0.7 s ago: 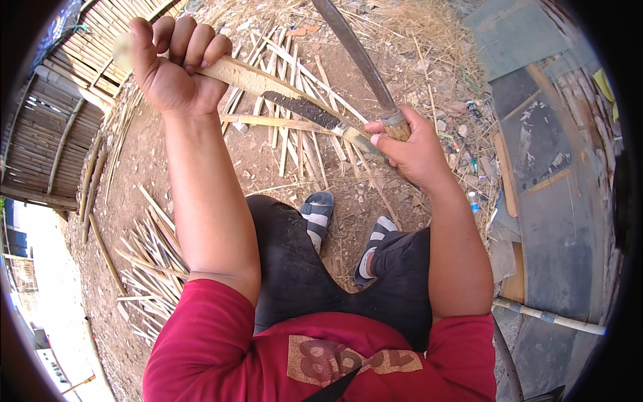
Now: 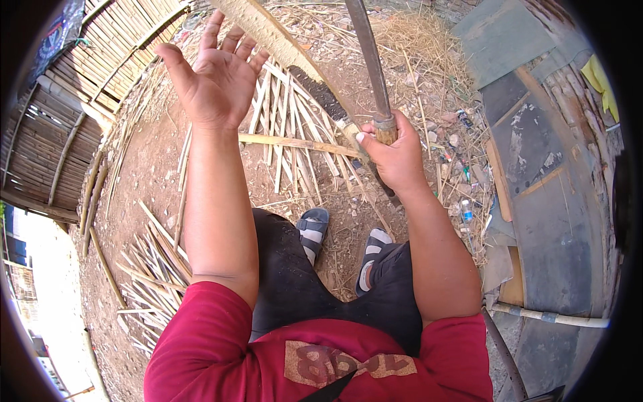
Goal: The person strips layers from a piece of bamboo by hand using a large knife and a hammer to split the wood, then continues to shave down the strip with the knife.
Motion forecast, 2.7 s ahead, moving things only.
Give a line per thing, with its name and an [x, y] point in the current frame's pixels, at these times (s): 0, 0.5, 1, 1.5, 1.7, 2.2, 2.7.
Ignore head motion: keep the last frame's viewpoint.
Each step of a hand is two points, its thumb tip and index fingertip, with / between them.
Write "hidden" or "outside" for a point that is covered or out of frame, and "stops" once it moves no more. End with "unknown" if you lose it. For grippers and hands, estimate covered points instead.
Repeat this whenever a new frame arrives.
long bamboo strip with dark patches: [350, 130] [421, 83] [464, 100] [459, 89] [431, 65] [411, 67] [407, 87]
large knife with wooden handle: [375, 70] [488, 79] [523, 126] [531, 127] [531, 107] [363, 96] [379, 93]
left hand: [167, 44]/[227, 18] [371, 177]/[359, 130] [359, 141]/[356, 118] [339, 125]/[327, 119] [329, 130]/[316, 130] [319, 134]/[307, 135] [338, 133]/[310, 134]
right hand: [361, 133]/[370, 117] [428, 85]/[446, 91] [484, 101]/[493, 112] [499, 110]/[503, 115] [486, 110]/[492, 115] [403, 138]/[409, 124] [408, 140]/[414, 127]

